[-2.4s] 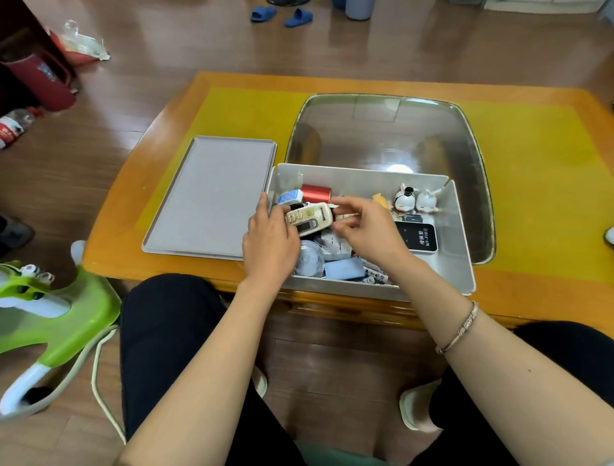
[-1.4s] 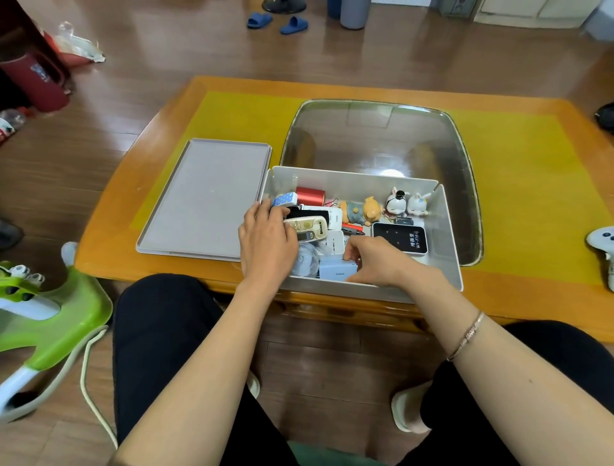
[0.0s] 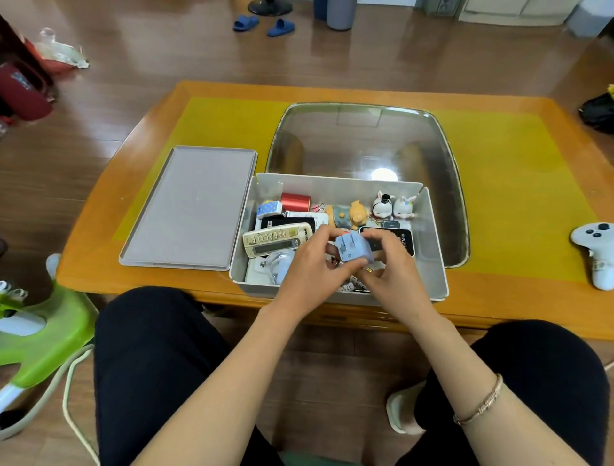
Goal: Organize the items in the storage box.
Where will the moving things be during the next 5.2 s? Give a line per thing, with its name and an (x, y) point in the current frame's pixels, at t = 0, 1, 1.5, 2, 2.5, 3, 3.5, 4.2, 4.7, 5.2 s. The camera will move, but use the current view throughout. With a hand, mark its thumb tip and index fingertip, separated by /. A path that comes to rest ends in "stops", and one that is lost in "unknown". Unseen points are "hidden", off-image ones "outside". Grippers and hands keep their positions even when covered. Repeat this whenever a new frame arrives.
light blue charger: (353, 247) (367, 248) (367, 248) (366, 243) (356, 230) (391, 240) (394, 246) (411, 262) (410, 277) (415, 278)
bunch of loose batteries: (356, 283) (356, 283) (356, 283) (356, 283) (356, 283) (356, 283) (356, 283) (367, 269) (372, 267) (370, 272)
left hand: (363, 260)/(349, 238) (357, 257)/(350, 232) (357, 252)/(348, 225) (346, 251)/(346, 227) (350, 243)/(343, 227) (385, 265)/(369, 218) (397, 271)/(395, 228) (409, 329)/(393, 291) (393, 315)/(371, 283) (412, 311)/(414, 272)
right hand: (350, 268)/(360, 233) (359, 258)/(356, 235) (353, 264)/(354, 235) (359, 256)/(373, 238) (378, 232)/(368, 209) (386, 230)/(395, 219) (399, 236)/(396, 226) (409, 282)/(406, 238) (411, 287)/(402, 248) (430, 247)/(434, 212)

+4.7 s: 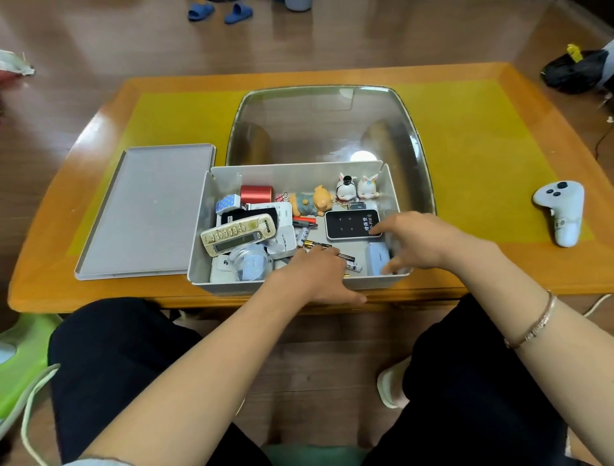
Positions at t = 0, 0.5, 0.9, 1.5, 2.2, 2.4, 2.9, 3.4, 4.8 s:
light blue charger: (378, 258) (382, 257) (383, 258) (384, 258) (362, 259) stops
clear plastic cup: (249, 262) (249, 262) (249, 262) (249, 262) (249, 262) (250, 262) (251, 260) (253, 256) (256, 187)
left hand: (363, 297)/(341, 268) (381, 291)/(382, 251) (378, 290)/(380, 251) (373, 278)/(381, 248) (342, 262)/(330, 229) (287, 247)/(276, 227) (264, 263)/(245, 236) (270, 261)/(244, 234) (244, 249)/(237, 242)
right hand: (379, 267)/(368, 229) (394, 225)/(395, 189) (393, 224)/(397, 186) (394, 223)/(396, 185) (363, 219)/(367, 190) (330, 222)/(326, 203) (275, 257)/(253, 246) (260, 267)/(264, 255) (285, 228)/(279, 191)

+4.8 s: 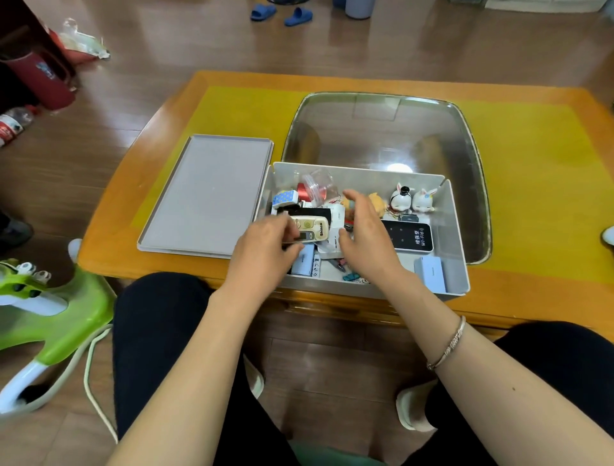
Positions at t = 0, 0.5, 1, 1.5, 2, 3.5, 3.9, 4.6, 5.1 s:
light blue charger: (303, 260) (301, 265) (301, 266) (345, 227) (373, 233) (369, 245) (371, 242) (390, 237) (397, 231)
left hand: (299, 244)/(295, 237) (272, 244)/(288, 229) (263, 245)/(281, 225) (280, 235)/(288, 220) (357, 247)/(351, 212) (359, 248)/(355, 230) (361, 243)/(356, 231) (378, 254)/(375, 218) (390, 240)/(388, 231)
right hand: (340, 229)/(339, 193) (313, 257)/(291, 256) (311, 255)/(292, 254) (351, 241)/(355, 208) (373, 256)/(388, 229) (384, 261)/(373, 228) (382, 260)/(375, 226) (385, 234)/(403, 216) (387, 249)/(399, 199)

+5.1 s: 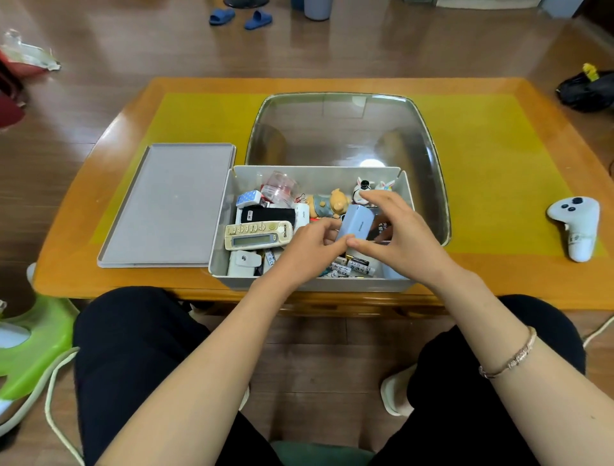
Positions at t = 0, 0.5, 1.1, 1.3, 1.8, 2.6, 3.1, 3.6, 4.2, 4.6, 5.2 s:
light blue charger: (356, 224) (399, 206) (392, 214) (390, 216) (379, 237) (375, 262) (377, 262) (377, 262) (378, 263) (371, 264) (371, 264)
bunch of loose batteries: (350, 266) (350, 266) (349, 267) (338, 263) (334, 262) (326, 258) stops
left hand: (351, 233)/(350, 224) (364, 238)/(367, 229) (350, 268)/(363, 277) (344, 269)/(353, 277) (337, 264)/(354, 277) (366, 294)/(361, 253) (365, 280)/(378, 253) (358, 277)/(379, 259) (363, 277)/(378, 259) (340, 259)/(331, 246) (259, 241)/(256, 216)
right hand: (346, 242)/(355, 193) (386, 223)/(411, 189) (377, 231)/(405, 197) (376, 235)/(403, 198) (381, 258)/(375, 216) (412, 235)/(388, 225) (409, 251)/(384, 240) (404, 252)/(377, 243) (403, 252)/(379, 243) (377, 230)/(362, 217) (294, 255)/(303, 221)

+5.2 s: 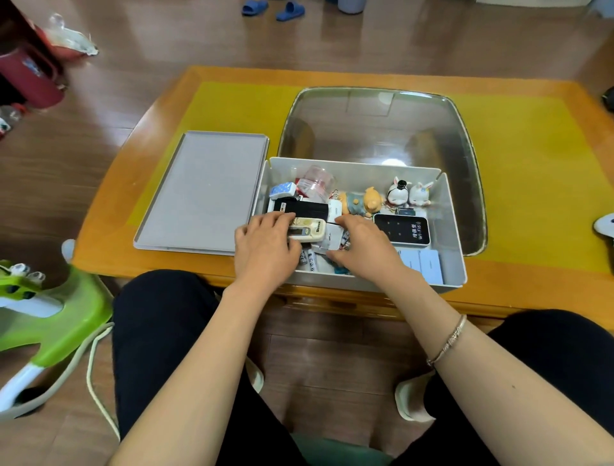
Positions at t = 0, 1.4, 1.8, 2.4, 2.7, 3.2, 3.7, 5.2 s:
white charger: (332, 237) (356, 226) (354, 238) (368, 237) (367, 240) (369, 235) (373, 227) (445, 271)
cream remote control: (296, 230) (309, 246) stops
left hand: (292, 234)/(289, 209) (341, 216)/(347, 201) (346, 220)/(344, 215) (360, 253)/(364, 215) (361, 251)/(364, 216) (361, 249)/(354, 229) (366, 229)/(354, 221) (403, 279)/(410, 255)
right hand: (325, 251)/(336, 217) (351, 255)/(364, 212) (346, 261)/(354, 216) (358, 242)/(364, 224) (360, 242)/(362, 217) (371, 234)/(365, 224) (357, 243)/(368, 205) (443, 260)/(418, 238)

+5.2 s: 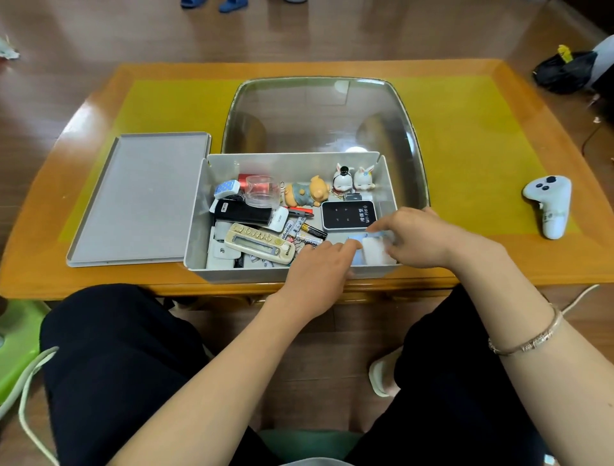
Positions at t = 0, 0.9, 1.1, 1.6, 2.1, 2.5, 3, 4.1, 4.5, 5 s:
clear plastic cup: (261, 190) (261, 190) (261, 190) (261, 190) (261, 190) (261, 190) (261, 190) (316, 241) stops
red metal flask: (253, 183) (253, 183) (253, 183) (253, 183) (253, 183) (253, 183) (253, 183) (253, 183) (256, 185) (271, 171)
small blue and white box: (226, 188) (226, 188) (226, 188) (226, 188) (226, 188) (226, 188) (226, 188) (238, 190) (236, 197) (238, 201)
left hand: (352, 263)/(356, 239) (351, 265)/(361, 234) (350, 264)/(362, 234) (349, 263)/(362, 233) (349, 264)/(364, 235) (342, 255)/(338, 236) (220, 225)/(213, 200) (231, 201)/(234, 175) (230, 198)/(227, 187) (228, 205)/(230, 193)
right hand: (388, 240)/(363, 221) (390, 233)/(361, 220) (385, 237)/(361, 230) (384, 237)/(361, 232) (380, 234)/(360, 230) (363, 211)/(346, 198) (279, 206)/(276, 174) (273, 218)/(284, 218) (261, 194)/(267, 176) (272, 186)/(280, 152)

